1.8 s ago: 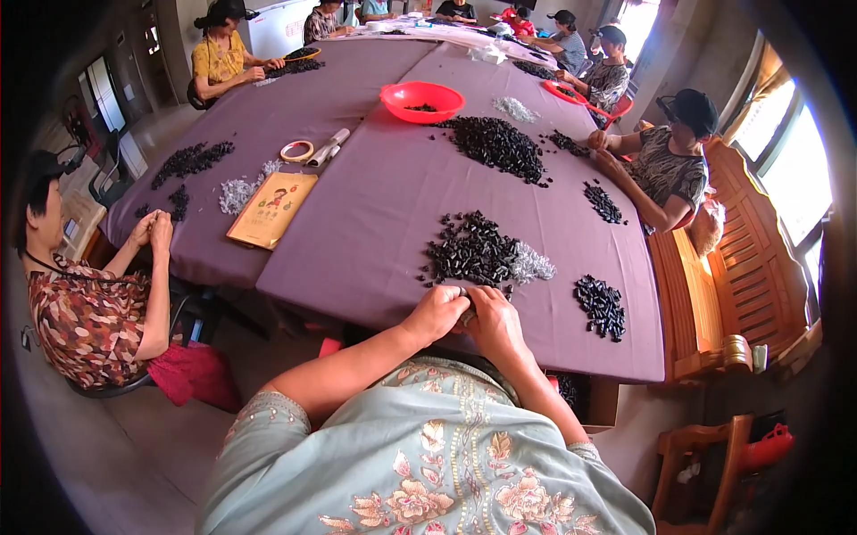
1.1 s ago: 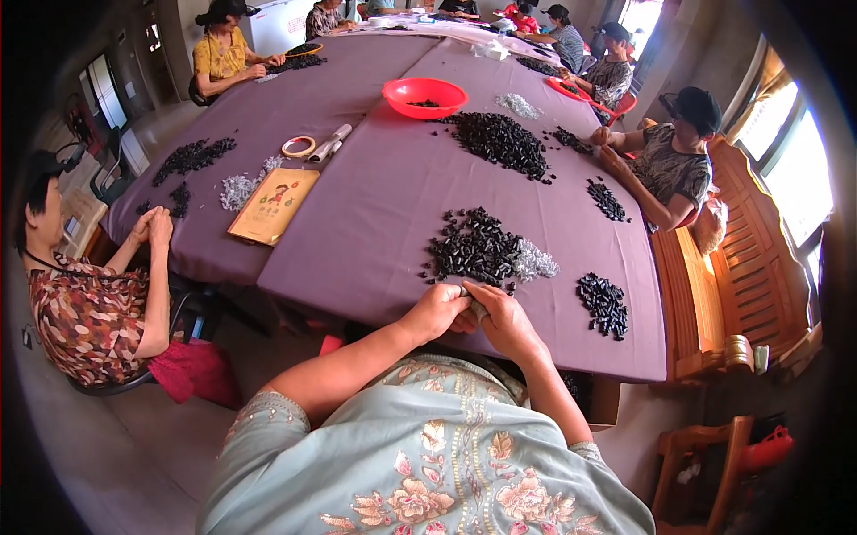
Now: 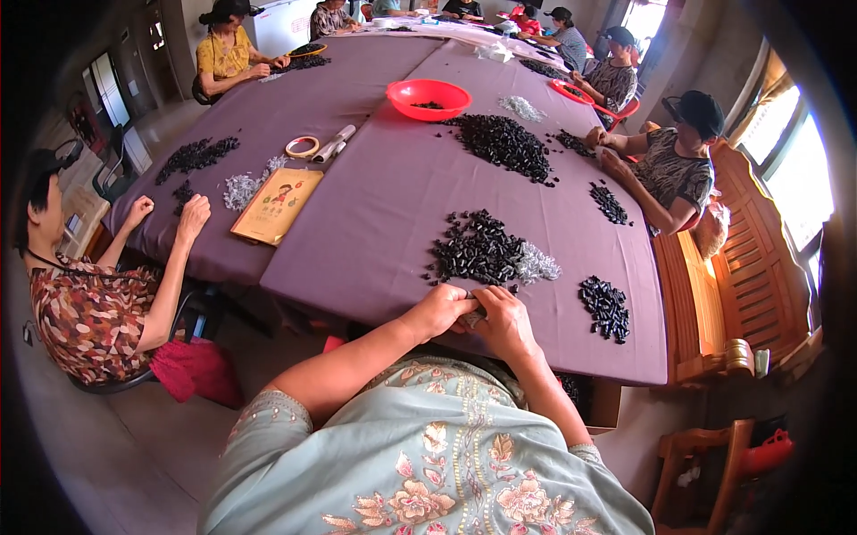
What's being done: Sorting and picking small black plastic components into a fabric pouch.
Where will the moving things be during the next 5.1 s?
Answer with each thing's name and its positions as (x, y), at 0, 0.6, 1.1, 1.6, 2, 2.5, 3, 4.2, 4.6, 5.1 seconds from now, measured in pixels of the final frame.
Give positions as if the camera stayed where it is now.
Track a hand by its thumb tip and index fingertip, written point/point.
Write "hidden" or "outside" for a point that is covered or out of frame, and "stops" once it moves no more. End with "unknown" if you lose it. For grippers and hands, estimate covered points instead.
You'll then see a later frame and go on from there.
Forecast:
left hand: (478, 300)/(480, 313) (473, 300)/(475, 316) (477, 301)/(475, 319) (476, 300)/(478, 313) (474, 303)/(475, 317) (472, 298)/(476, 308) (472, 300)/(479, 317) (443, 273)/(454, 286) (431, 286)/(429, 279) (421, 275)/(416, 263)
right hand: (480, 321)/(475, 295) (476, 319)/(474, 298) (479, 320)/(475, 302) (479, 318)/(472, 296) (477, 321)/(469, 300) (475, 317)/(469, 292) (474, 318)/(467, 294) (544, 277)/(548, 262) (572, 289)/(576, 272) (495, 309)/(490, 291)

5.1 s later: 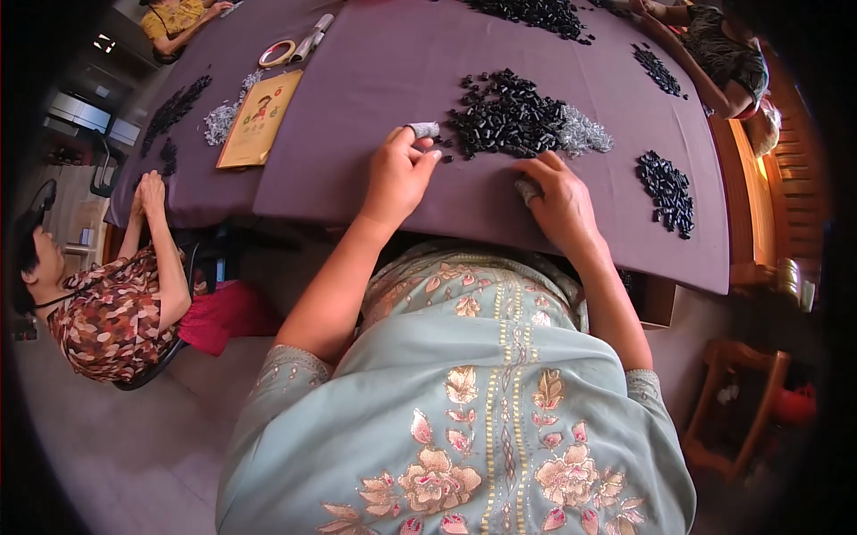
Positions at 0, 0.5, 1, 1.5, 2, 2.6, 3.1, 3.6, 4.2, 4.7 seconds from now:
left hand: (437, 156)/(428, 142) (478, 179)/(473, 169) (461, 172)/(460, 168) (470, 183)/(460, 175) (474, 181)/(460, 174) (508, 230)/(503, 207) (489, 266)/(500, 258) unknown
right hand: (534, 188)/(526, 167) (577, 171)/(570, 154) (586, 178)/(578, 160) (591, 178)/(587, 158) (576, 177)/(578, 167) (542, 181)/(537, 171) stops

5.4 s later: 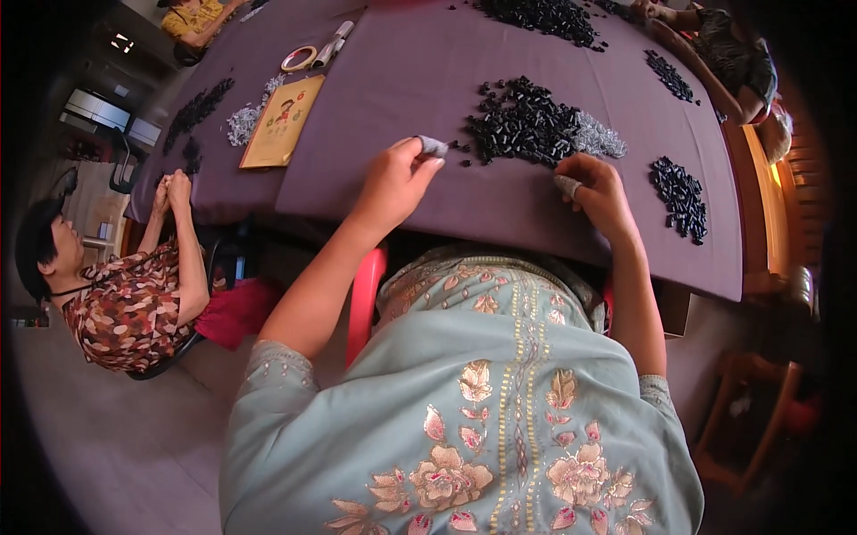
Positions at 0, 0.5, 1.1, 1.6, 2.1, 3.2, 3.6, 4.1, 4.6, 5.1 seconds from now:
small black plastic cap: hidden hidden hidden (516, 177) (520, 196) (449, 195) (465, 194) (524, 189) (515, 191) (523, 184)
left hand: (441, 167)/(441, 155) (479, 150)/(472, 140) (480, 154)/(471, 145) (518, 185)/(515, 174) (521, 203)/(521, 196) (448, 198)/(449, 195) (462, 195)/(464, 195) (522, 199)/(520, 199) (520, 199)/(517, 200) (516, 184)/(522, 184)
right hand: (562, 182)/(558, 178) (559, 181)/(556, 176) (558, 180)/(556, 176) (548, 184)/(540, 172) (532, 202)/(526, 192) (520, 185)/(500, 167) (523, 179)/(506, 163) (542, 201)/(530, 184) (540, 209)/(520, 182) (533, 206)/(528, 162)

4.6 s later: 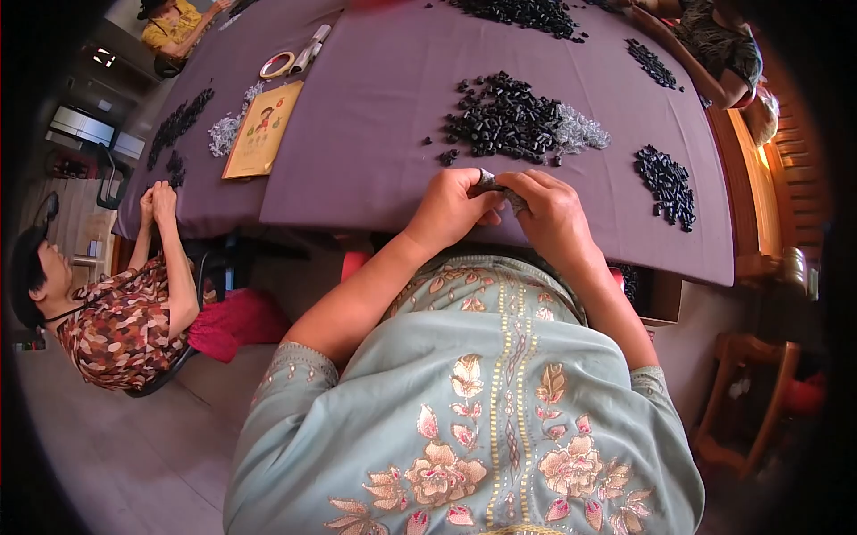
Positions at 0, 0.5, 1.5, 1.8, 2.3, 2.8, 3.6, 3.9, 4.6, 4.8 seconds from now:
small black plastic cap: (497, 189) (505, 180) (497, 169) (494, 166) (499, 177) (496, 179) (500, 182) (501, 183) (506, 188) (508, 191)
left hand: (503, 195)/(500, 197) (498, 181)/(504, 180) (506, 177)/(511, 180) (485, 162)/(489, 164) (488, 176)/(496, 175) (490, 179)/(493, 176) (493, 183)/(494, 179) (495, 185)/(496, 181) (504, 192)/(504, 188) (504, 194)/(505, 192)
right hand: (524, 205)/(502, 179) (516, 202)/(509, 159) (496, 192)/(498, 143) (550, 168)/(545, 149) (520, 201)/(505, 174) (516, 231)/(515, 216) (557, 198)/(541, 175) (541, 206)/(537, 189) (517, 195)/(514, 184) (518, 199)/(515, 186)

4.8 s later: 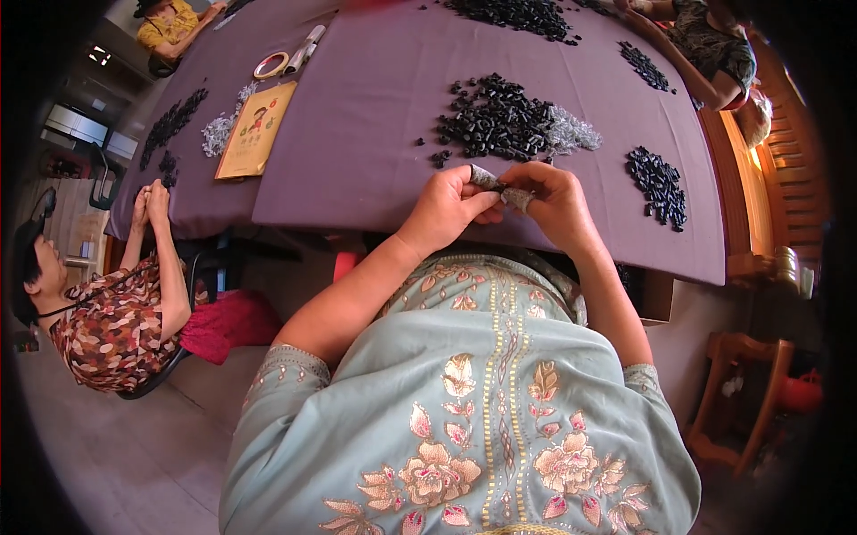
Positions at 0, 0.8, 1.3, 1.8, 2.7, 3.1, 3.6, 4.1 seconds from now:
left hand: (496, 193)/(497, 191) (497, 190)/(498, 190) (495, 181)/(505, 185) (505, 186)/(510, 190) (507, 183)/(512, 183) (507, 181)/(516, 182) (504, 178)/(511, 180) (502, 182)/(509, 184)
right hand: (510, 198)/(507, 185) (513, 199)/(506, 184) (530, 198)/(507, 177) (536, 203)/(507, 177) (513, 205)/(501, 170) (509, 202)/(500, 167) (508, 198)/(497, 161) (502, 200)/(492, 166)

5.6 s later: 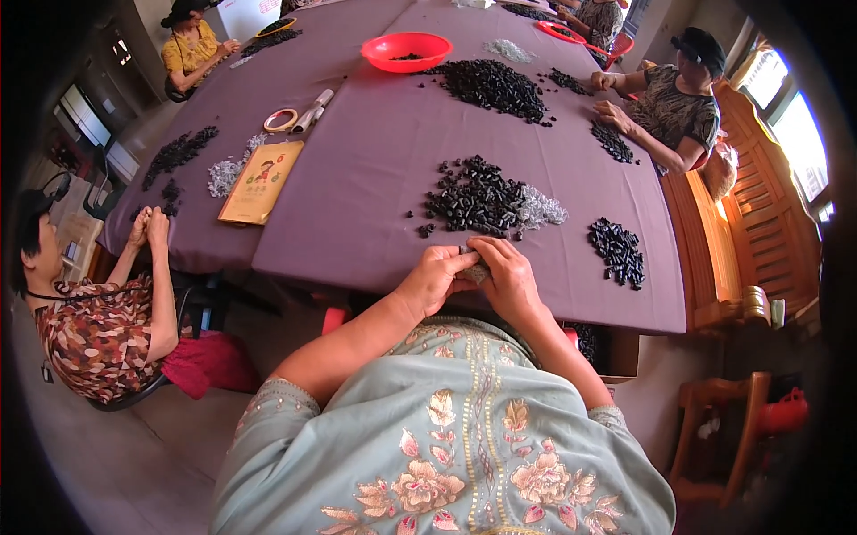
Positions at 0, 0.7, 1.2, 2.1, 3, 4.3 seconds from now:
left hand: (472, 252)/(480, 259) (472, 256)/(484, 263) (476, 257)/(484, 264) (476, 259)/(486, 267) (479, 262)/(485, 271) (469, 263)/(471, 275)

